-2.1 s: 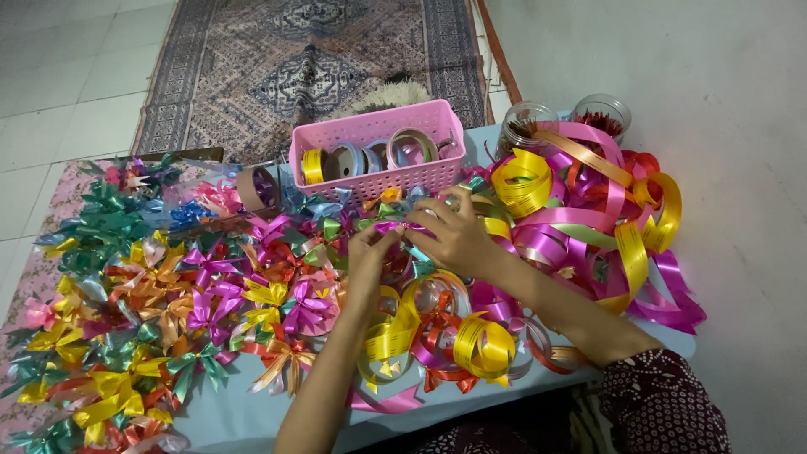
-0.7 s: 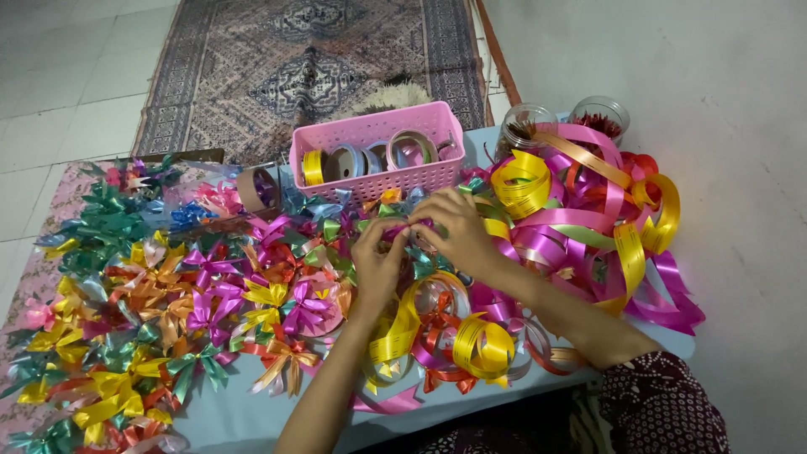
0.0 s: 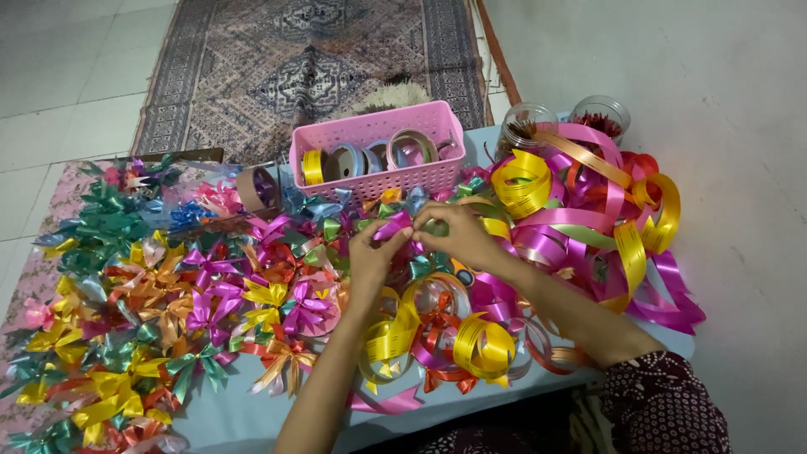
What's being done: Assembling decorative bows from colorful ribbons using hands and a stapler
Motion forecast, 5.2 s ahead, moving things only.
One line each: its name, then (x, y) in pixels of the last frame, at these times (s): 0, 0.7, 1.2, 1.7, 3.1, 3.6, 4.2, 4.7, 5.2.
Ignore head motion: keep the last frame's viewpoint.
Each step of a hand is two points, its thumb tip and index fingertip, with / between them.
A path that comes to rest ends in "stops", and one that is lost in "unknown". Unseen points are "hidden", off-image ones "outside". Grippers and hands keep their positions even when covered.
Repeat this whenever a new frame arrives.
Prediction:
magenta ribbon bow: (395, 227) (387, 218) (392, 220) (397, 218) (388, 219) (409, 233) (411, 233) (396, 219) (394, 225)
left hand: (416, 232)/(407, 228) (401, 220)/(395, 219) (410, 227)/(404, 219) (417, 228)/(409, 224) (407, 230)/(401, 223) (427, 237)/(420, 242) (426, 237)/(422, 239) (411, 230)/(403, 228) (409, 224)/(406, 230)
right hand: (418, 236)/(414, 234) (411, 240)/(411, 225) (409, 242)/(410, 235) (413, 238)/(417, 237) (415, 222)/(414, 215) (415, 229)/(421, 233) (420, 220)/(426, 224) (409, 236)/(412, 218) (412, 235)/(410, 227)

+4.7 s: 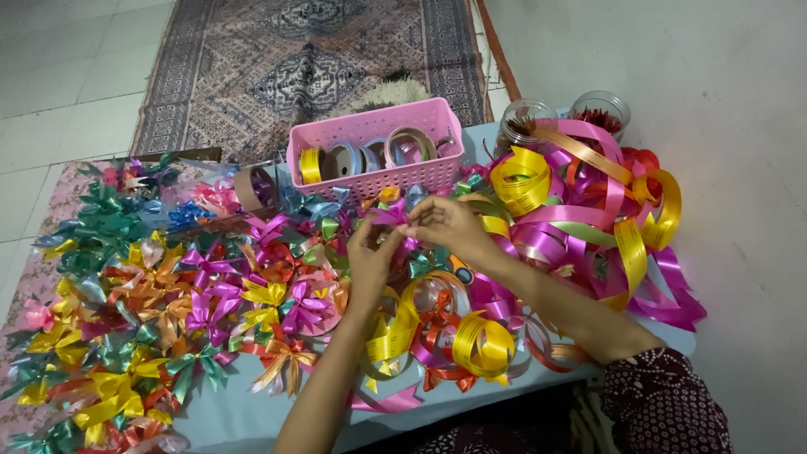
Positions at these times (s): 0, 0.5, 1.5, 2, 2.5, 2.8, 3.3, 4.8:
magenta ribbon bow: (393, 218) (392, 224) (425, 233) (412, 222) (395, 216) (386, 221) (392, 215) (315, 224)
left hand: (408, 229)/(400, 227) (406, 223)/(403, 229) (422, 244)/(420, 237) (416, 231)/(410, 226) (395, 223)/(395, 226) (383, 217)/(380, 220) (383, 216)/(380, 219) (309, 231)/(310, 219)
right hand: (406, 235)/(409, 217) (409, 234)/(408, 226) (422, 245)/(417, 216) (427, 224)/(424, 213) (417, 224)/(415, 215) (408, 230)/(409, 222) (401, 234)/(407, 233) (420, 223)/(415, 220)

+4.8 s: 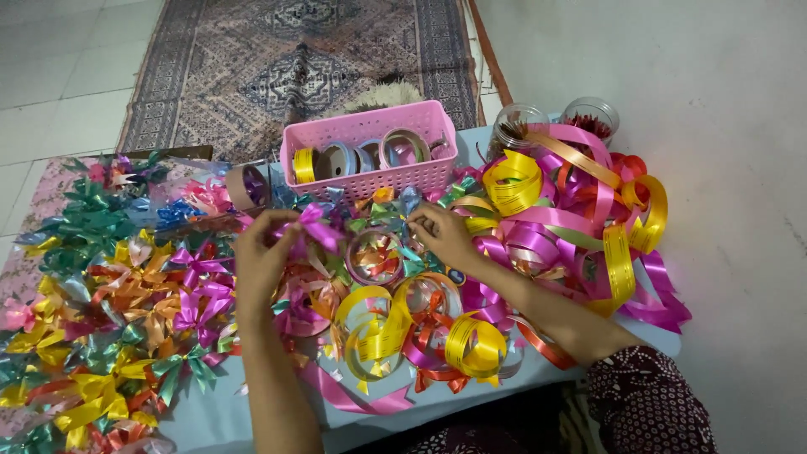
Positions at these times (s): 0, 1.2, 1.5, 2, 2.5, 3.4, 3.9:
magenta ribbon bow: (309, 224) (249, 259) stops
magenta ribbon strip: hidden hidden hidden hidden hidden (440, 211) (407, 208)
left hand: (303, 232)/(304, 220) (366, 238)/(380, 231) (405, 249)/(408, 243) (402, 251)/(410, 248) (403, 250)/(411, 247) (415, 253)/(410, 219) (396, 257)/(404, 250)
right hand: (413, 226)/(409, 222) (413, 226)/(408, 222) (415, 231)/(408, 226) (496, 164)/(493, 161) (536, 178)/(547, 174) (472, 191)/(480, 183) (452, 191)/(450, 196)

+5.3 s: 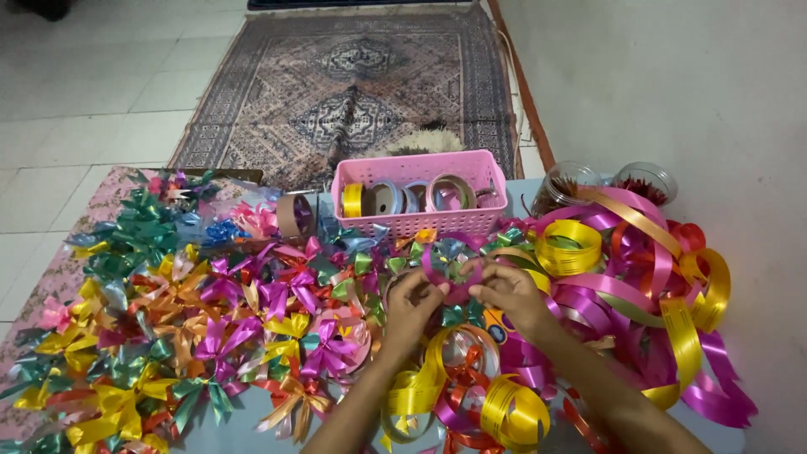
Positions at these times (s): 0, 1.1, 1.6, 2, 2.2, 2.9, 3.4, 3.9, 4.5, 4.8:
magenta ribbon strip: (451, 265) (457, 283) (455, 286) (456, 287) (455, 289) (472, 299) (468, 312) stops
left hand: (451, 284)/(445, 285) (466, 298)/(462, 288) (462, 292)/(458, 285) (459, 295)/(454, 291) (461, 295)/(455, 290) (471, 314)/(473, 308) (467, 311)/(470, 305) (461, 313)/(467, 305) (465, 319)/(471, 307) (468, 310)/(473, 310)
right hand: (466, 288)/(476, 278) (468, 292)/(474, 288) (468, 290)/(471, 287) (469, 291)/(472, 284) (469, 290)/(472, 284) (476, 285)/(474, 290) (468, 304)/(466, 297) (472, 301)/(469, 295) (470, 305)/(469, 298) (470, 307)/(468, 298)

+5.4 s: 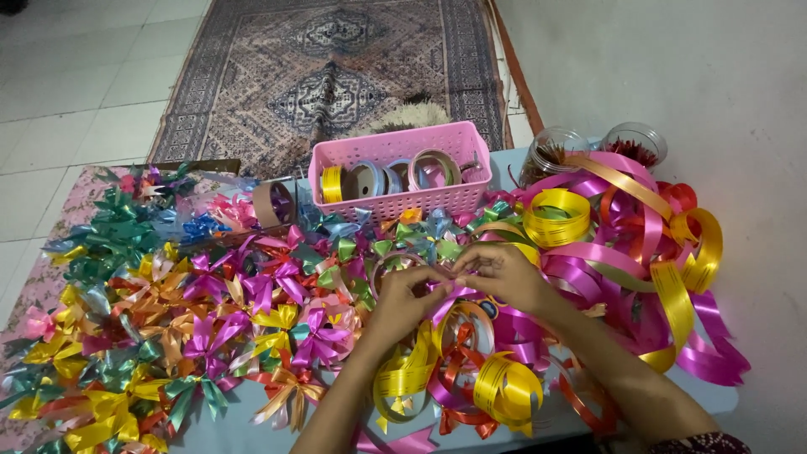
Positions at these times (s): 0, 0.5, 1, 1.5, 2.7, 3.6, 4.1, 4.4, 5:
magenta ribbon strip: (450, 294) (449, 291) (455, 278) (450, 276) (450, 276) (451, 276) (450, 276) (450, 276) (458, 288)
red twist tie: hidden hidden hidden hidden hidden hidden (635, 144) (655, 136) (501, 207)
left hand: (450, 293)/(456, 288) (451, 290)/(454, 289) (445, 280)/(445, 280) (441, 275)/(444, 272) (441, 275)/(443, 274) (441, 276)/(443, 274) (440, 276)/(443, 273) (439, 276)/(442, 272) (443, 287)/(441, 285)
right hand: (455, 283)/(451, 270) (456, 285)/(451, 274) (530, 220)/(524, 211) (649, 145)/(642, 141) (623, 149)/(619, 157) (645, 125)/(640, 127) (639, 141)/(642, 130) (670, 140)/(653, 134) (507, 224)/(504, 201)

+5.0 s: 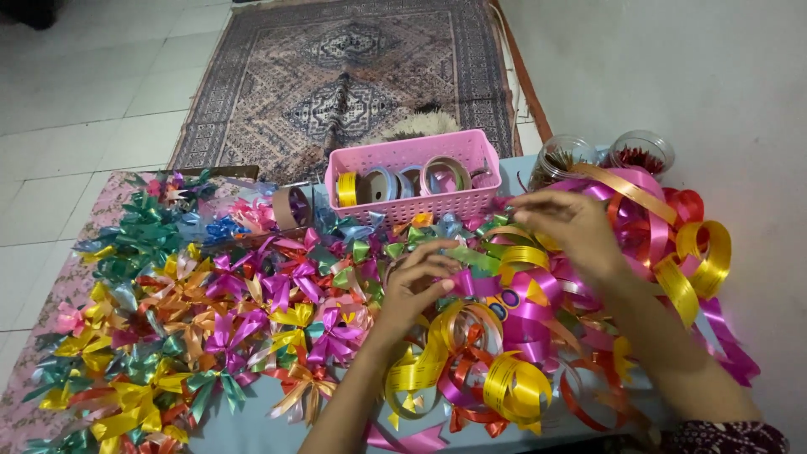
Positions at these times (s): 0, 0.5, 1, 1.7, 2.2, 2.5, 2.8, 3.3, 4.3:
magenta ribbon strip: (468, 285) (472, 283) (476, 292) (473, 290) (474, 290) (480, 297) (485, 310) (471, 292) (462, 287)
red twist tie: (509, 208) (655, 145) (504, 212) (455, 237) (464, 240) hidden hidden hidden hidden
left hand: (454, 284)/(452, 283) (455, 279)/(459, 276) (460, 290)/(458, 288) (459, 287)/(459, 288) (460, 286)/(458, 287) (467, 294)/(465, 291) (474, 309)/(472, 310) (462, 294)/(462, 293) (450, 280)/(447, 282)
right hand: (516, 224)/(512, 203) (684, 140)/(675, 138) (513, 225)/(511, 216) (474, 242)/(473, 239) (472, 247)/(469, 245) (478, 255)/(476, 252) (493, 280)/(495, 281) (487, 286)/(471, 281) (477, 296)/(468, 285)

